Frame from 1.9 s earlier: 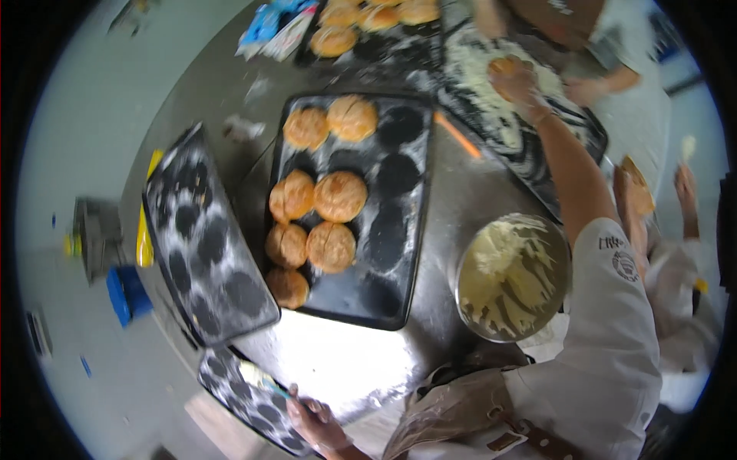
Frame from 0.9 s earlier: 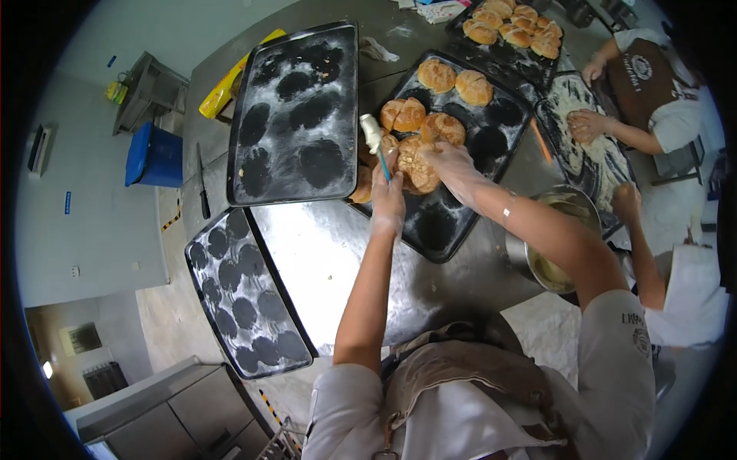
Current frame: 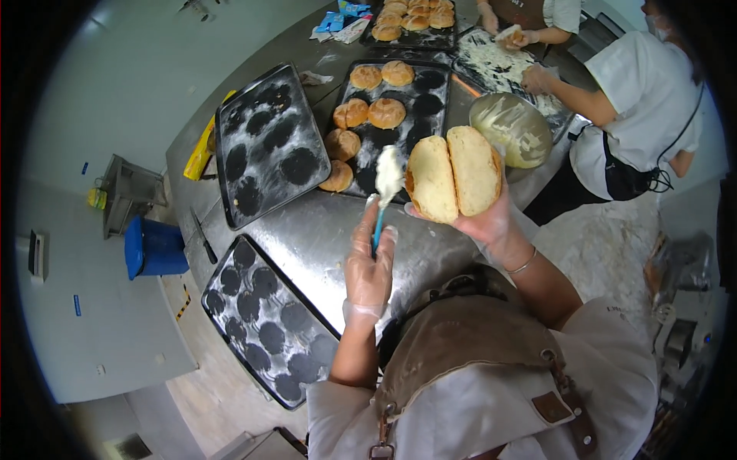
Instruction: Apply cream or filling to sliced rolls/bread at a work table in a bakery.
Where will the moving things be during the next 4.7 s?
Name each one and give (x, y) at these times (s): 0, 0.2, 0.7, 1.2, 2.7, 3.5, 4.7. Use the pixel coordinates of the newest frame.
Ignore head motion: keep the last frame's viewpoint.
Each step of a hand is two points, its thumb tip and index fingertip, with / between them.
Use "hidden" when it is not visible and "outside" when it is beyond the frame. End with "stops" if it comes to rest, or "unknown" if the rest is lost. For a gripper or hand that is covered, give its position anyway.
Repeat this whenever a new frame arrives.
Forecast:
blue-handled spatula: (383, 201) (397, 197) (410, 218) (396, 258) (470, 136) (525, 121) (512, 190)
sliced round bun: (454, 174) (445, 190) (445, 176) (426, 198) (572, 161) (569, 186) (520, 164)
left hand: (389, 232)/(374, 206) (382, 255)/(381, 215) (389, 269)/(404, 255) (361, 287)/(368, 275) (443, 163)/(451, 148) (510, 123)/(513, 123) (480, 199)/(500, 184)
right hand: (494, 153)/(446, 143) (491, 162)/(439, 150) (496, 150)/(443, 136) (480, 164)/(428, 159) (604, 159)/(578, 137) (596, 178)/(578, 161) (552, 147)/(525, 132)

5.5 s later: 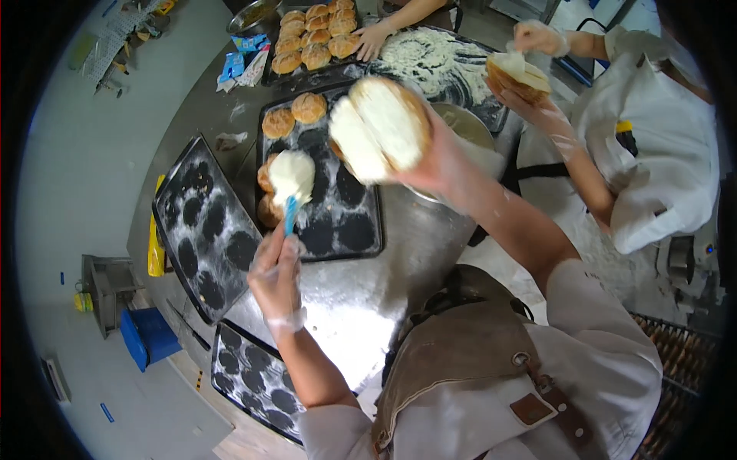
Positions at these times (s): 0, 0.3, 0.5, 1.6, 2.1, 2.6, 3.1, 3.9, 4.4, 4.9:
blue-handled spatula: (291, 202) (256, 222) (252, 253) (233, 178) (235, 227) (303, 315) (325, 346) (336, 313) (253, 245) (259, 222)
sliced round bun: (379, 130) (401, 34) (438, 46) (401, 60) stops
sliced round bun: (267, 175) (267, 175) (267, 175) (256, 170) (290, 199) (346, 279) (363, 300) (356, 286) (390, 37) (380, 18)
left hand: (291, 240)/(285, 224) (248, 265)/(245, 259) (264, 265)/(263, 262) (252, 187)/(246, 178) (260, 239)/(257, 218) (298, 362)/(288, 332) (303, 381)/(310, 361) (309, 352)/(315, 323) (252, 275)/(249, 259) (264, 222)/(263, 226)
right hand: (411, 90)/(366, 91) (355, 49)/(345, 50) (423, 34)/(425, 32) (252, 159)/(264, 155) (310, 162)/(275, 177) (371, 234)/(321, 248) (385, 257)/(340, 278) (367, 248)/(333, 257) (408, 14)/(382, 18) (368, 14)/(373, 10)

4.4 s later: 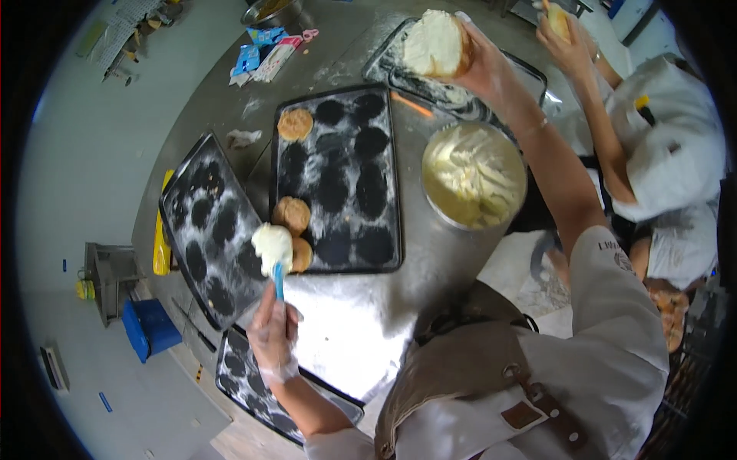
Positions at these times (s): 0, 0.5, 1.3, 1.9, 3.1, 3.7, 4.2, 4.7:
blue-handled spatula: (278, 268) (280, 234) (288, 233) (284, 239) (373, 346) (431, 381) (378, 266) hidden
sliced round bun: (436, 45) (414, 16) (412, 49) (414, 39) stops
sliced round bun: (290, 215) (290, 215) (290, 215) (294, 233) (413, 284) (450, 259) (487, 272) (549, 268)
left hand: (278, 302)/(272, 281) (287, 236)/(284, 237) (300, 244)/(296, 239) (305, 225)/(292, 230) (360, 378)/(358, 360) (412, 409)/(429, 403) (353, 306)/(353, 291) (485, 178)/(485, 176)
right hand: (464, 25)/(433, 25) (404, 12)/(408, 7) (408, 55)/(394, 42) (283, 223)/(283, 214) (467, 287)/(409, 288) (517, 271)/(465, 261) (538, 267)/(493, 256) (570, 269)/(556, 248)

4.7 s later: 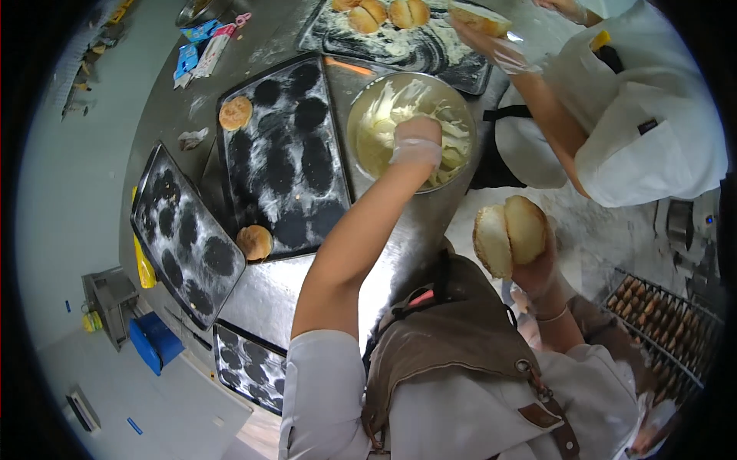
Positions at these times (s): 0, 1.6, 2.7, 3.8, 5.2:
blue-handled spatula: hidden (471, 296) (289, 319) (249, 253) (286, 319)
sliced round bun: (510, 236) (489, 240) (379, 342) outside hidden
sliced round bun: (254, 242) (254, 242) (254, 242) (254, 242) (237, 98)
left hand: (424, 139)/(426, 135) (415, 319)/(418, 313) (286, 351)/(287, 336) (272, 276)/(267, 265) (296, 332)/(298, 327)
right hand: (532, 238)/(514, 212) (531, 185)/(485, 164) (422, 270)/(360, 288) outside (229, 103)/(219, 87)

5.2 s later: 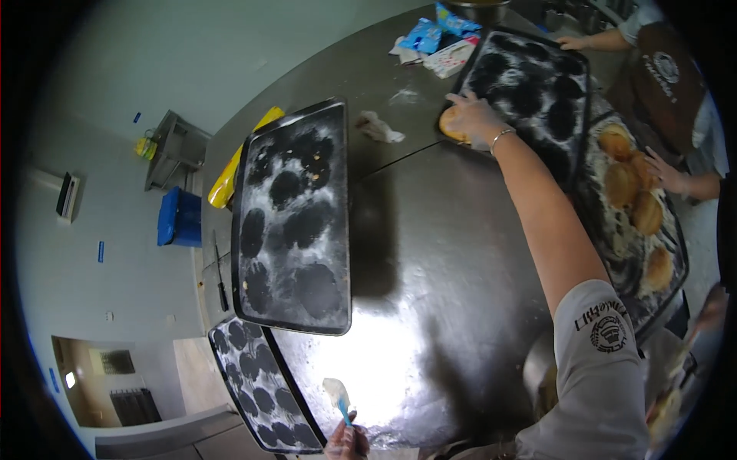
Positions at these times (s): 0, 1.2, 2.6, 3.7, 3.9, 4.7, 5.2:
blue-handled spatula: (341, 402) outside outside (582, 425) outside outside outside
sliced round bun: (456, 123) (413, 403) outside outside outside outside outside
left hand: (345, 426)/(346, 415) outside outside (560, 435)/(564, 427) outside outside outside
right hand: (450, 125)/(451, 95) outside outside outside outside outside outside

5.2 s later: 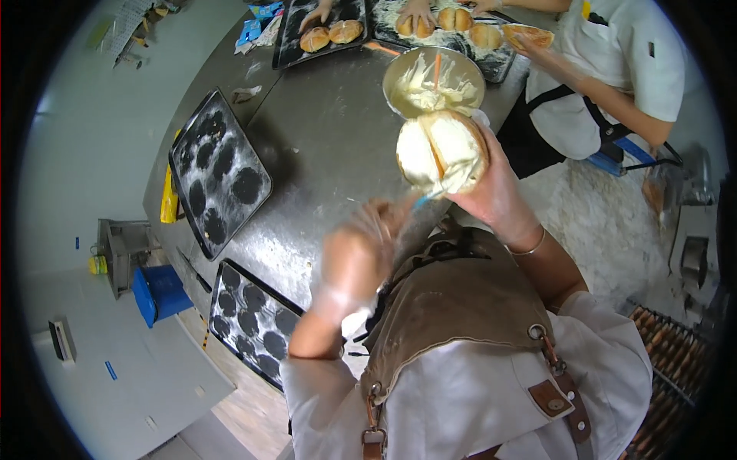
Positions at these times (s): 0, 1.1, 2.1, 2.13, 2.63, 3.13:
blue-handled spatula: (432, 194) (372, 84) (331, 109) (331, 108) (392, 79) hidden
sliced round bun: (442, 153) outside (402, 15) stops
left hand: (382, 222)/(402, 196) (361, 108)/(363, 92) (335, 119)/(332, 114) (335, 118)/(333, 113) (381, 109)/(382, 93) (428, 78)/(426, 73)
right hand: (478, 124)/(440, 113) outside (395, 19)/(400, 6) (396, 19)/(400, 7) (436, 13)/(427, 9) (571, 250)/(566, 247)

